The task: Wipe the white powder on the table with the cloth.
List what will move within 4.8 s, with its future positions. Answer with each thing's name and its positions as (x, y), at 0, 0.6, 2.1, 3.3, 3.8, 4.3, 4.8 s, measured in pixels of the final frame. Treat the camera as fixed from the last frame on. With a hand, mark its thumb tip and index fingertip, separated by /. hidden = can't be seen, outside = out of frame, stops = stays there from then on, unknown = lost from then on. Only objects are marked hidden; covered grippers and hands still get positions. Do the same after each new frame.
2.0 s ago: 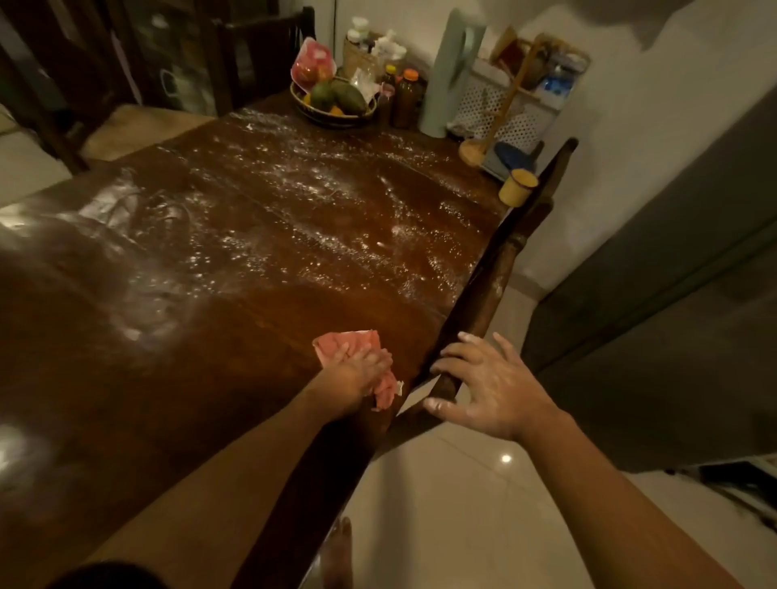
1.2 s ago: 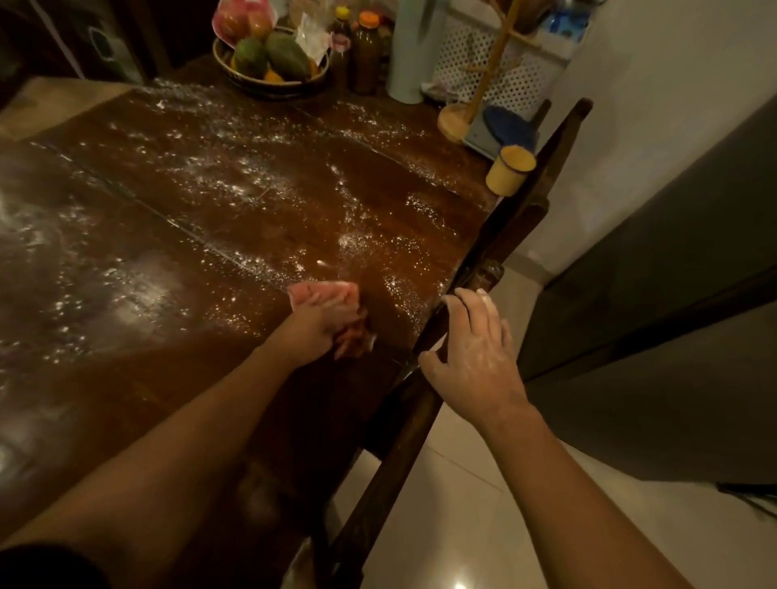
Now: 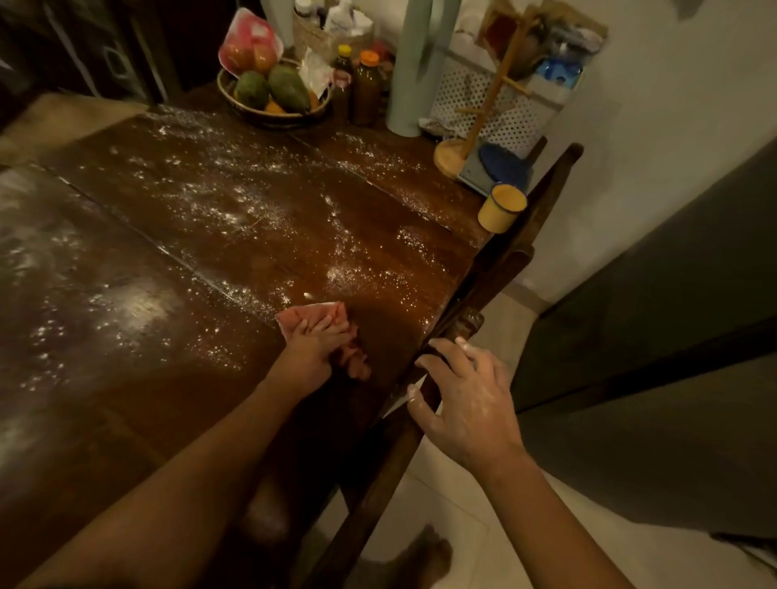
pink cleaning cloth: (323, 334) (406, 286) (251, 320) (199, 326) (70, 408) (59, 378) (61, 300)
left hand: (317, 359)/(352, 327) (424, 317)/(437, 304) (279, 343)/(276, 310) (201, 355)/(222, 315) (93, 424)/(65, 380) (77, 403)/(79, 353) (81, 322)/(92, 279)
right hand: (412, 386)/(417, 358) (449, 324)/(442, 327) (355, 291)/(342, 292) (320, 301)/(311, 278) (281, 334)/(247, 317) (197, 328)/(163, 309) (191, 317)/(164, 298)

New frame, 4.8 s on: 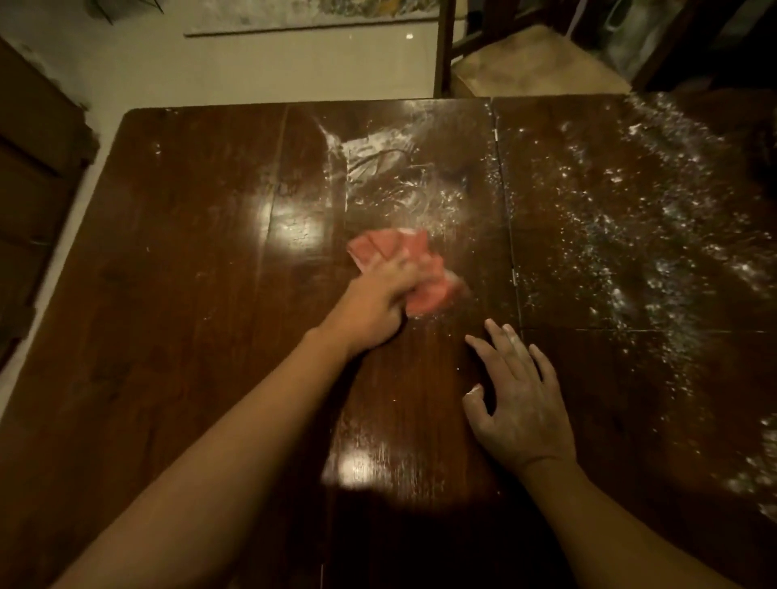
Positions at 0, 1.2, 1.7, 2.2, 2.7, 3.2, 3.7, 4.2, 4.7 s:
pink cleaning cloth: (404, 267) (335, 392) (415, 512) (482, 468) (41, 461) (36, 422) (116, 250) (147, 172) (151, 162)
left hand: (398, 297)/(440, 268) (306, 419)/(350, 415) (379, 556)/(433, 542) (449, 515)/(502, 505) (66, 494)/(78, 442) (25, 446)/(31, 393) (114, 271)/(143, 230) (155, 187)/(180, 162) (133, 175)/(167, 174)
right hand: (476, 387)/(472, 336) (492, 372)/(502, 325) (480, 384)/(489, 331) (577, 450)/(565, 402) (225, 495)/(252, 430) (163, 489)/(190, 427) (193, 389)/(227, 338) (206, 372)/(234, 323) (149, 252)/(196, 222)

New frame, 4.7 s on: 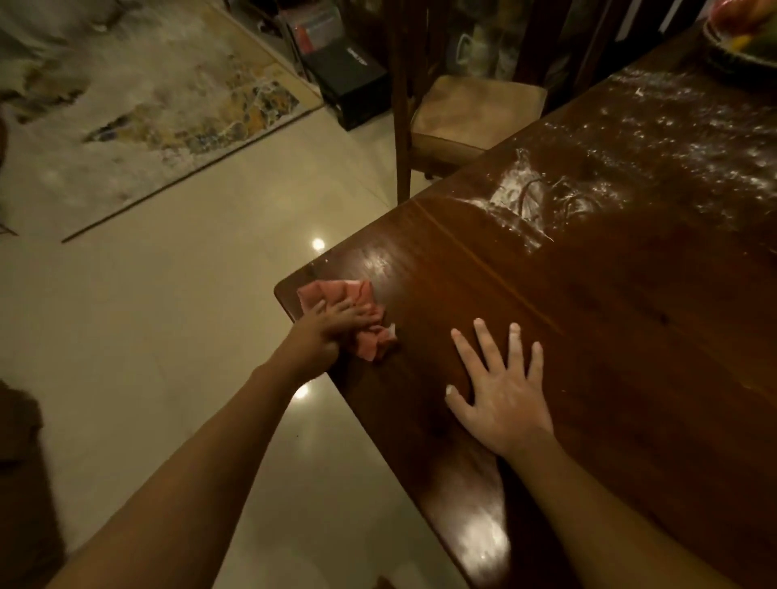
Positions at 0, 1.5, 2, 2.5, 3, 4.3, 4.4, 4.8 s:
pink cleaning cloth: (347, 315) (495, 216) (548, 231) (558, 223) (599, 235) (576, 169) (559, 179) (581, 134)
left hand: (333, 339)/(374, 315) (478, 227)/(520, 225) (522, 248)/(576, 242) (547, 244)/(591, 245) (581, 262)/(626, 255) (565, 195)/(588, 204) (534, 205)/(570, 207) (581, 148)/(602, 149)
right hand: (450, 384)/(463, 329) (484, 312)/(513, 287) (492, 317)/(512, 294) (519, 319)/(551, 299) (524, 321)/(555, 300) (532, 327)/(557, 308) (541, 310)/(573, 301) (516, 224)/(563, 233)

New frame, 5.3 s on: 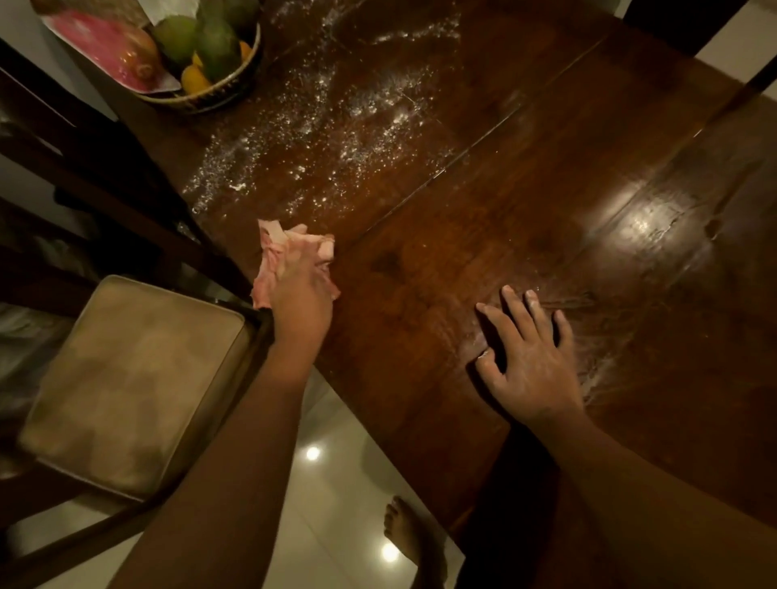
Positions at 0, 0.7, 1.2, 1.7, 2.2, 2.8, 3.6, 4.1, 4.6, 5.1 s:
pink cleaning cloth: (294, 264) (341, 268) (439, 161) (485, 143) (479, 166) (409, 193) (659, 418) (732, 586) (550, 256) (298, 242)
left hand: (314, 269)/(318, 237) (369, 297)/(373, 267) (460, 197)/(483, 179) (479, 186)/(519, 180) (464, 204)/(503, 191) (430, 237)/(453, 197) (612, 409)/(642, 438) outside (524, 285)/(562, 282) (291, 279)/(318, 252)
right hand: (487, 350)/(485, 305) (475, 345)/(474, 299) (498, 291)/(536, 257) (491, 300)/(532, 260) (494, 295)/(530, 257) (508, 300)/(528, 267) (759, 525)/outside outside (599, 456)/(623, 418) (372, 253)/(386, 223)

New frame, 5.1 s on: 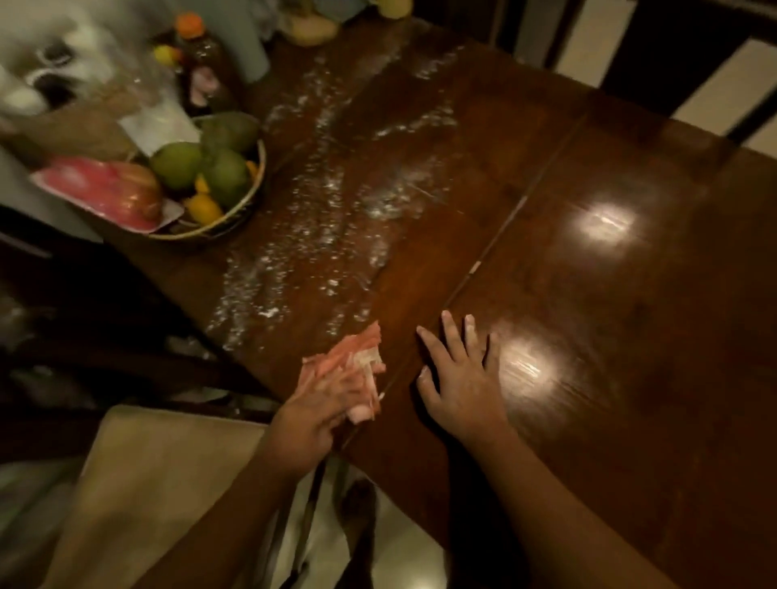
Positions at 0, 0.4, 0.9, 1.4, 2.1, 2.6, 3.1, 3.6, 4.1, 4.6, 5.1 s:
pink cleaning cloth: (345, 372) (295, 320) (336, 287) (269, 297) (219, 304) (227, 268) (201, 275) (284, 192) (260, 223) (303, 194) (316, 194)
left hand: (343, 411)/(373, 382) (303, 359)/(329, 343) (343, 320)/(365, 305) (285, 332)/(297, 310) (249, 318)/(252, 293) (257, 286)/(261, 260) (231, 290)/(233, 260) (301, 210)/(305, 190) (270, 246)/(282, 221) (326, 213)/(333, 187) (321, 221)/(339, 203)
right hand: (424, 367)/(425, 327) (374, 346)/(392, 310) (380, 337)/(391, 304) (380, 332)/(392, 298) (380, 330)/(391, 296) (380, 327)/(391, 295) (382, 327)/(392, 296) stops

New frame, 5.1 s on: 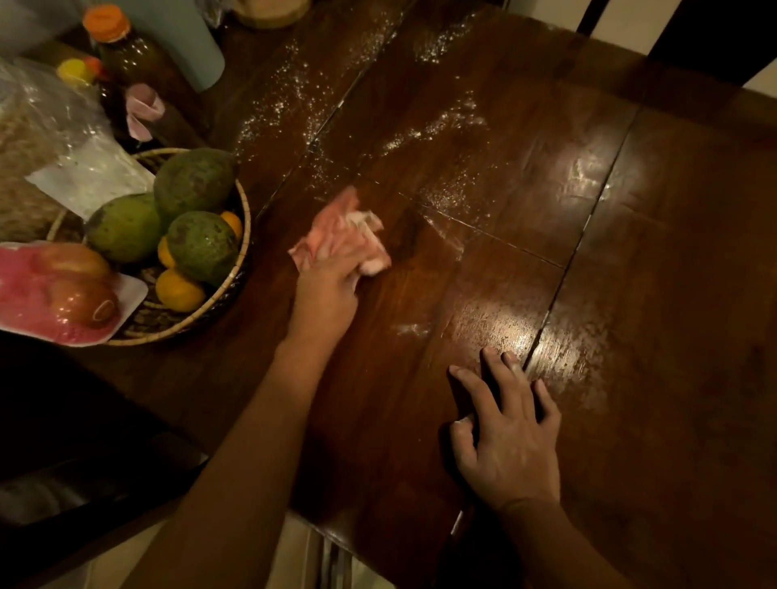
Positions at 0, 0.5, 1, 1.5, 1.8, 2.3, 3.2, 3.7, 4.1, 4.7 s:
pink cleaning cloth: (341, 239) (377, 286) (525, 231) (527, 225) (378, 285) (365, 232) (357, 465) outside outside outside
left hand: (352, 274)/(372, 248) (349, 315)/(387, 306) (498, 275)/(554, 270) (493, 265)/(549, 257) (393, 327)/(414, 297) (392, 270)/(410, 239) (392, 492)/(400, 445) outside outside outside
right hand: (463, 418)/(457, 370) (462, 416)/(461, 367) (464, 417)/(461, 368) (463, 418)/(462, 368) (465, 413)/(465, 367) (468, 409)/(470, 353) (521, 477)/(485, 438) outside outside outside

